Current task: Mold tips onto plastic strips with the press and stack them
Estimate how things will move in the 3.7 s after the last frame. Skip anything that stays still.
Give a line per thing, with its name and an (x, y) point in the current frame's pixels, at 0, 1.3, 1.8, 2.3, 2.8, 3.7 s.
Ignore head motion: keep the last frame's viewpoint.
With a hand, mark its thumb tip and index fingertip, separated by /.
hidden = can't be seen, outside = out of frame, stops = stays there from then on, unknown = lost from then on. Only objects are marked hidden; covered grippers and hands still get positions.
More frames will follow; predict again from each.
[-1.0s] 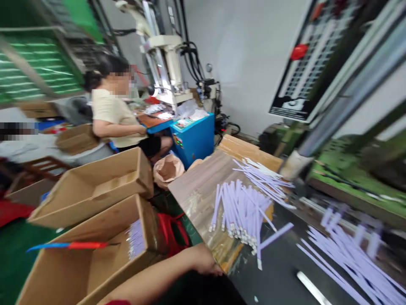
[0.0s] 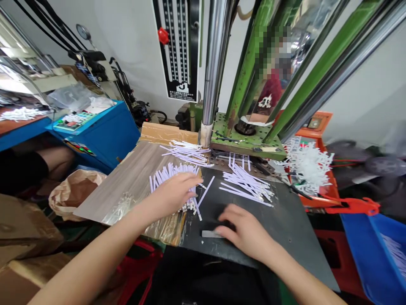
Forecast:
slotted metal jig bar: (219, 235) (235, 233) (220, 236) (230, 234) (229, 233) (233, 237)
lavender plastic strip: hidden (236, 254) (252, 268) stops
lavender plastic strip: hidden (276, 294) (271, 278) stops
lavender plastic strip: hidden hidden (154, 198) (153, 191) (175, 195) (220, 250)
lavender plastic strip: (204, 195) (204, 195) (210, 186) (225, 194) (293, 247) (280, 264)
left hand: (192, 193)/(202, 184) (227, 235)/(232, 238) (204, 238)/(209, 237) (151, 213)/(148, 201) (172, 200)/(167, 193) (199, 232)/(210, 222)
right hand: (215, 229)/(218, 224) (246, 240)/(244, 250) (188, 213)/(196, 196) (243, 213)/(233, 206) (257, 234)/(253, 237) (269, 240)/(260, 230)

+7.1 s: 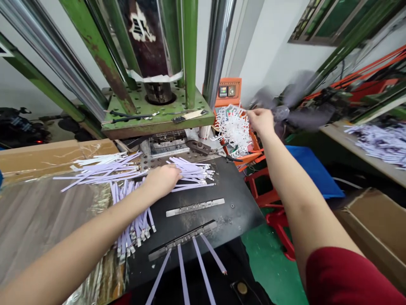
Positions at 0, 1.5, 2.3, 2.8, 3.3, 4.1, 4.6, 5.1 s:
slotted metal jig bar: (183, 240) (172, 142) (172, 147) (172, 147) hidden hidden hidden hidden
lavender plastic strip: (183, 273) (167, 152) (167, 150) (167, 150) hidden hidden hidden hidden
lavender plastic strip: (203, 269) (178, 151) (177, 147) (177, 147) hidden hidden hidden hidden
lavender plastic strip: (159, 277) (162, 155) (162, 151) (162, 151) hidden hidden hidden hidden
lavender plastic strip: (214, 253) (182, 150) (182, 147) (182, 147) hidden hidden hidden hidden
left hand: (177, 175)/(178, 172) (158, 148)/(162, 135) unknown
right hand: (245, 115)/(247, 117) (181, 139)/(173, 134) (241, 253)/(232, 253) (239, 227)/(230, 218) (232, 251)/(226, 250) (140, 225)/(152, 216) (179, 202)/(167, 182) (223, 199)/(221, 203)

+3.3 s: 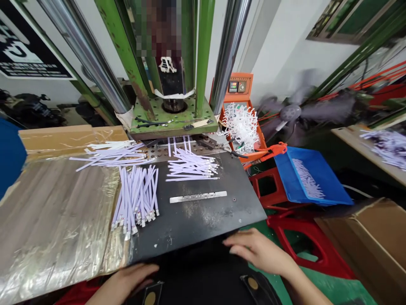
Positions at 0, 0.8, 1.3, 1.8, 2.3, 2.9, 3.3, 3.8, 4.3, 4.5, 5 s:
slotted metal jig bar: (198, 197) (198, 197) (198, 197) (198, 197) (186, 230) (177, 233) (183, 231) (189, 228) (188, 223) (190, 225) (181, 229)
lavender plastic strip: hidden hidden hidden (90, 226) (167, 282) (181, 259) (181, 259) (181, 259) (173, 208) (183, 252) (183, 252)
lavender plastic strip: hidden hidden hidden (197, 193) (190, 240) (199, 273) (199, 273) (199, 273) (186, 201) (198, 269) (198, 269)
lavender plastic strip: hidden hidden hidden hidden hidden (151, 239) (123, 289) (165, 281) (168, 204) (172, 299) (172, 299)
lavender plastic strip: hidden hidden hidden hidden (204, 216) (238, 256) (217, 237) (215, 256) (192, 198) (205, 263) (205, 263)
right hand: (230, 240)/(224, 239) (146, 206)/(156, 200) (183, 190)/(172, 170) (225, 191)/(223, 195) (192, 225)/(187, 229) (204, 223)/(196, 226) (197, 227)/(196, 232) (198, 207)/(194, 205) (190, 200)/(189, 199) (185, 202)/(184, 204) (186, 205)/(185, 207)

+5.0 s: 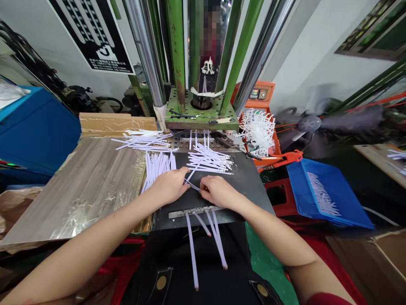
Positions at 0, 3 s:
bunch of molded lavender strips: (199, 139) (190, 131)
left hand: (187, 184)/(189, 174) (191, 135)/(186, 142)
right hand: (202, 190)/(202, 192) (205, 121)/(205, 125)

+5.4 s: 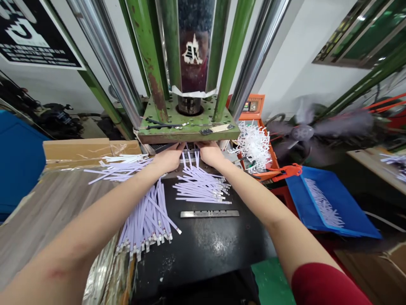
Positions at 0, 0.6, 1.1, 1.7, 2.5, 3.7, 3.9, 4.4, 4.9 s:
slotted metal jig bar: (209, 213) (209, 213) (209, 213) (209, 213) (214, 234) (193, 262) (195, 260) stops
slotted metal jig bar: (190, 149) (192, 152) (191, 161) (191, 161) hidden hidden hidden hidden hidden
lavender plastic strip: hidden hidden hidden hidden hidden (167, 268) (152, 285) outside outside
lavender plastic strip: hidden hidden hidden hidden hidden (191, 225) (225, 235) (220, 275) outside
lavender plastic strip: hidden hidden hidden hidden hidden (200, 212) (226, 220) (223, 254) (220, 301)
right hand: (203, 146)/(194, 140) (206, 154)/(197, 146) (248, 254)/(239, 247) (247, 251)/(242, 243) (231, 235)/(228, 228) (202, 241)/(204, 246) (212, 252)/(211, 253) (207, 262)/(204, 268) (205, 273)/(200, 278)

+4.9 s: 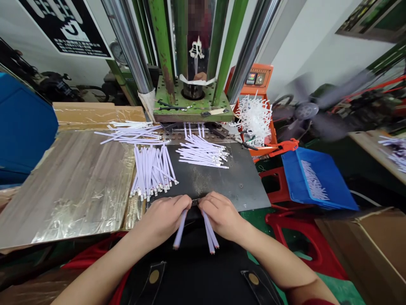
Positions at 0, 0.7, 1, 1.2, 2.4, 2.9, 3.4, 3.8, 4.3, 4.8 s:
slotted metal jig bar: (195, 202) (187, 204) (187, 204) (191, 202) (196, 202) (191, 203) stops
slotted metal jig bar: hidden hidden hidden hidden hidden (193, 129) (202, 138) (208, 180) stops
lavender plastic strip: (213, 230) (227, 212) (227, 215) (231, 214) (221, 224) stops
lavender plastic strip: hidden hidden hidden (178, 172) (173, 227) stops
bunch of molded lavender strips: (194, 130) (194, 130) (194, 130) (194, 130) (194, 130) (194, 130) (194, 130) (194, 130) (188, 120) (189, 126)
left hand: (183, 206)/(186, 210) (169, 179)/(180, 175) (171, 183)/(181, 183) (175, 208)/(181, 201) (176, 207)/(182, 210) (174, 120)/(179, 115) (174, 136)/(185, 135) (188, 155)/(189, 142) (193, 118)/(192, 121) (191, 134)/(188, 140)
right hand: (203, 207)/(198, 212) (208, 200)/(206, 204) (210, 198)/(207, 202) (210, 198)/(207, 202) (211, 202)/(204, 199) (213, 115)/(207, 109) (218, 143)/(216, 139) (216, 148)/(216, 151) unknown

